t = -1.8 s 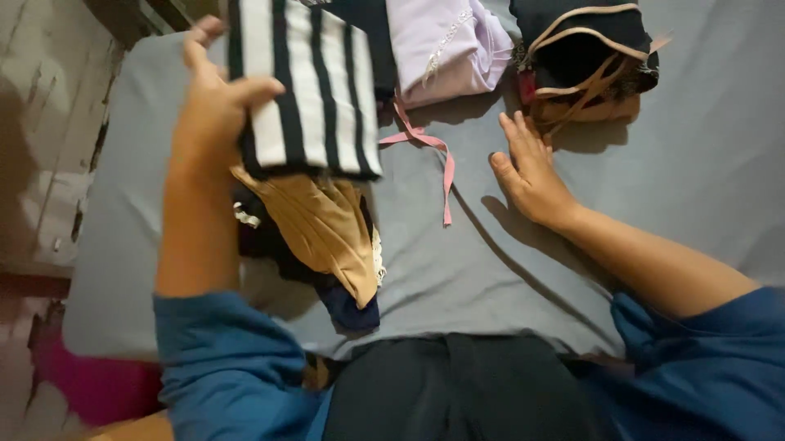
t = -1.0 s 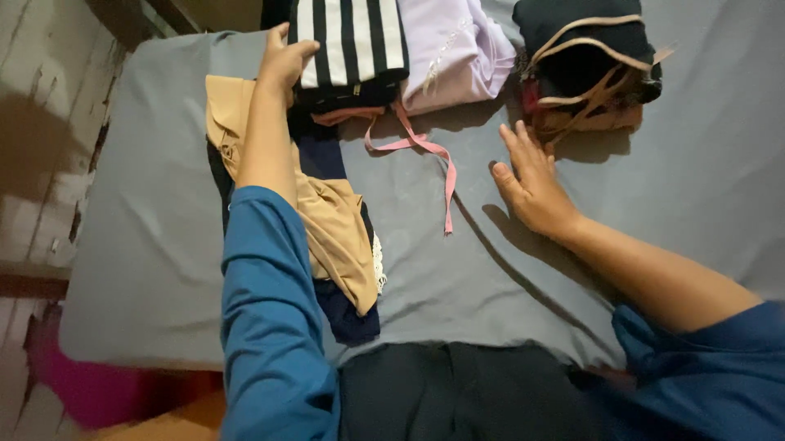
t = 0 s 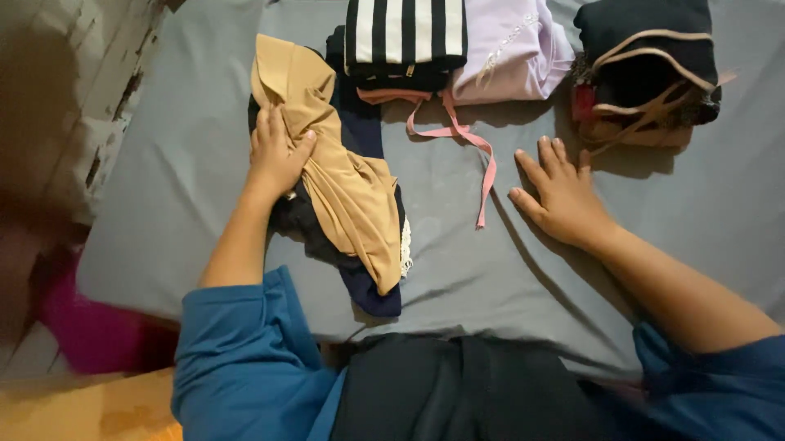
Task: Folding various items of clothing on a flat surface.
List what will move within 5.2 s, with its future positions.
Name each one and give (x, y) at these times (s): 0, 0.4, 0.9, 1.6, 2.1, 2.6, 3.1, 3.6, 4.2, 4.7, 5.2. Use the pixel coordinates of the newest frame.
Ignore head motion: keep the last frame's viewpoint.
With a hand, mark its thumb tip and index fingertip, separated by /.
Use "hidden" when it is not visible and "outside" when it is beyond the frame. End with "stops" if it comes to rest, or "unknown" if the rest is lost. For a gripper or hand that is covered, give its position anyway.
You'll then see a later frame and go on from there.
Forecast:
tan hijab: (331, 169) (333, 169) (336, 174) (471, 176) (504, 161) (512, 159) (467, 168) (496, 187) (588, 152) (528, 133) (517, 118)
left hand: (313, 137)/(277, 106) (309, 133)/(290, 115) (318, 136)/(301, 137) (502, 228)/(504, 130) (481, 170)/(474, 70) (451, 117)/(438, 52) (455, 116)/(431, 50) (509, 193)/(513, 104) (450, 142)/(466, 124) (353, 53)/(365, 0) (369, 31)/(357, 32)
right hand: (514, 196)/(521, 154) (514, 196)/(521, 154) (515, 197)/(521, 155) (499, 235)/(491, 198) (563, 185)/(557, 162) (657, 119)/(670, 106) (641, 119)/(641, 118) (544, 196)/(542, 174) outside (782, 113)/(778, 95) (733, 79)/(674, 67)

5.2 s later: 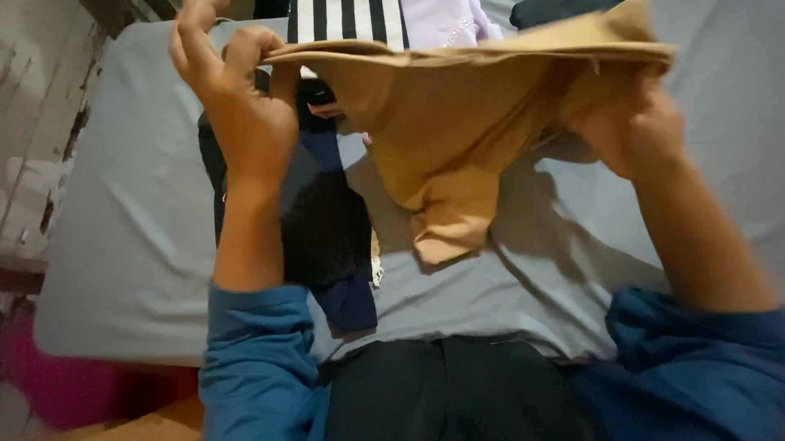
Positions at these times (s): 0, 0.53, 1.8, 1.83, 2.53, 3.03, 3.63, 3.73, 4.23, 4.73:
tan hijab: (460, 116) (471, 176) (449, 134) (448, 130) (447, 146) (452, 161) (431, 153) (433, 151) (527, 211) (489, 198)
left hand: (295, 47)/(281, 50) (261, 162)/(276, 131) (444, 205)/(460, 147) (444, 206)/(459, 148) (443, 215)/(457, 161) (422, 221)/(444, 150) (374, 191)/(378, 180) (364, 184)/(373, 172) (362, 186)/(366, 184) (355, 160)/(346, 138)
right hand: (651, 61)/(599, 54) (674, 140)/(668, 142) (475, 194)/(463, 147) (475, 195)/(463, 148) (471, 206)/(461, 162) (497, 181)/(494, 157) (536, 179)/(524, 155) (543, 167)/(532, 149) (657, 103)/(642, 103) (549, 154)/(565, 139)

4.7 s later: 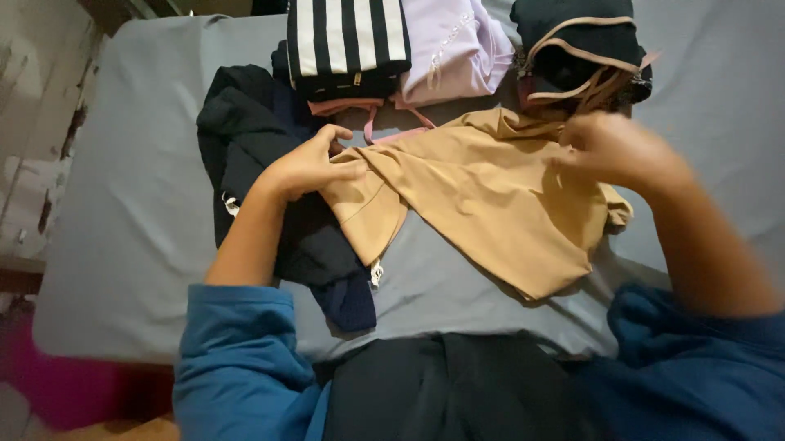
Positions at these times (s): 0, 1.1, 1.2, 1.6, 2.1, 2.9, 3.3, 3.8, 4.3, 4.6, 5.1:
tan hijab: (491, 196) (494, 202) (494, 200) (481, 149) (470, 155) (432, 175) (428, 175) (413, 164) (430, 187) (452, 194) (441, 183)
left hand: (357, 159)/(348, 137) (403, 192)/(403, 188) (394, 178)/(396, 172) (348, 112)/(347, 111) (365, 155)/(361, 146) (349, 186)/(334, 166) (327, 213)/(335, 181) (285, 164)/(298, 107) (371, 151)/(368, 115) (437, 202)/(443, 160) (373, 189)/(399, 180)
right hand: (549, 153)/(565, 137) (566, 187)/(568, 152) (573, 182)/(569, 153) (597, 89)/(606, 75) (578, 101)/(587, 93) (489, 179)/(481, 141) (488, 178)/(479, 140) (489, 182)/(478, 144) (474, 209)/(461, 178) (478, 199)/(464, 165) (474, 207)/(476, 167)

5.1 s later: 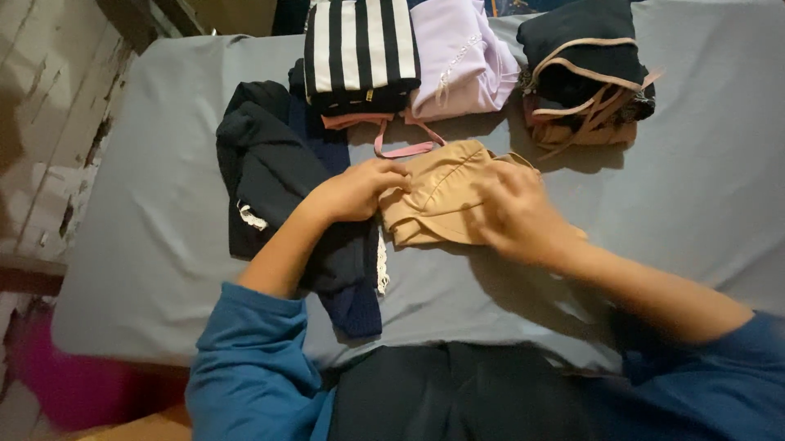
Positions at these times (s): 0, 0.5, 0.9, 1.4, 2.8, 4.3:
tan hijab: (448, 194) (467, 207) (457, 218) (458, 207) (457, 223) (488, 173)
left hand: (382, 199)/(407, 191) (414, 237)/(424, 222) (436, 210)/(438, 212) (439, 204)/(425, 171) (439, 229)/(449, 179) (386, 166)/(390, 147)
right hand: (479, 217)/(481, 179) (458, 276)/(446, 205) (472, 248)/(457, 228) (479, 207)/(498, 161) (478, 230)/(469, 191) (534, 162)/(527, 152)

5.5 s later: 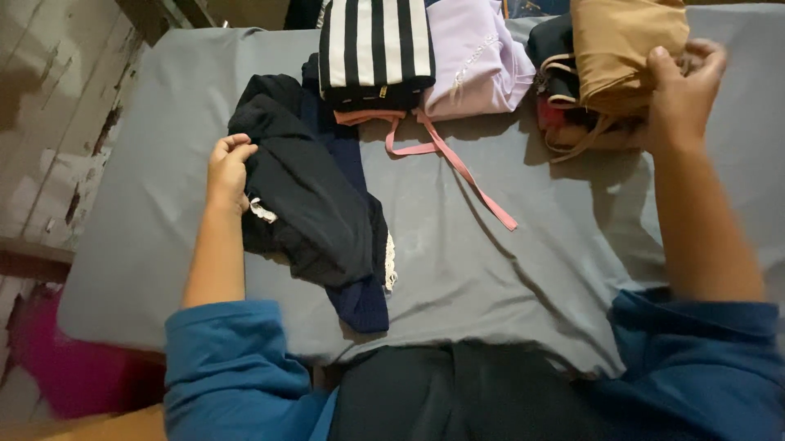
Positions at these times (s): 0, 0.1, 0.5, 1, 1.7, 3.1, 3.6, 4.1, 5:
left hand: (252, 146)/(246, 138) (253, 146)/(244, 136) (268, 154)/(225, 135) (268, 155)/(245, 138) (387, 418)/outside unknown
right hand: (658, 59)/(679, 48) (663, 63)/(699, 39) (568, 105)/(607, 49) (457, 215)/(443, 179) stops

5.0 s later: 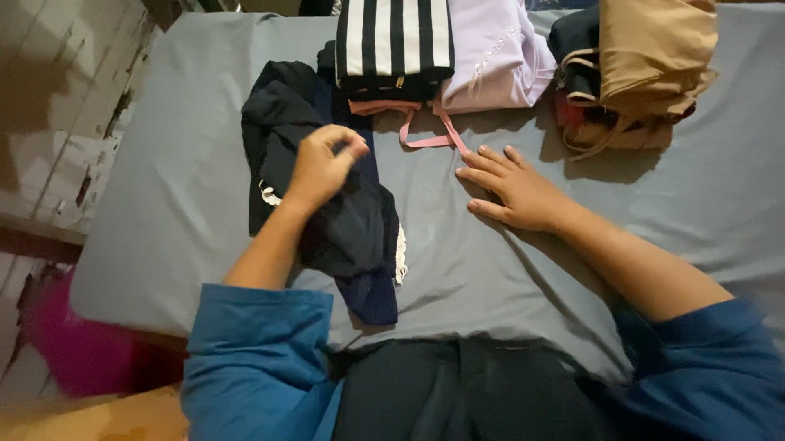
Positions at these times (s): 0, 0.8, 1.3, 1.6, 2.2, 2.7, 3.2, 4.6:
charcoal black garment: (331, 202) (331, 202) (331, 202) (331, 202) (324, 178) (326, 178) (324, 180) (385, 203)
left hand: (363, 154)/(358, 151) (290, 132)/(238, 111) (293, 128)/(245, 108) (288, 128)/(254, 118) (273, 117)/(248, 116) (276, 117)/(268, 128) (289, 126)/(263, 120) (439, 236)/(439, 210)
right hand: (472, 208)/(459, 173) (471, 210)/(459, 174) (472, 210)/(459, 174) (471, 210)/(459, 174) (471, 211)/(458, 173) (471, 210)/(459, 174) (471, 210)/(458, 174) (478, 242)/(456, 214)

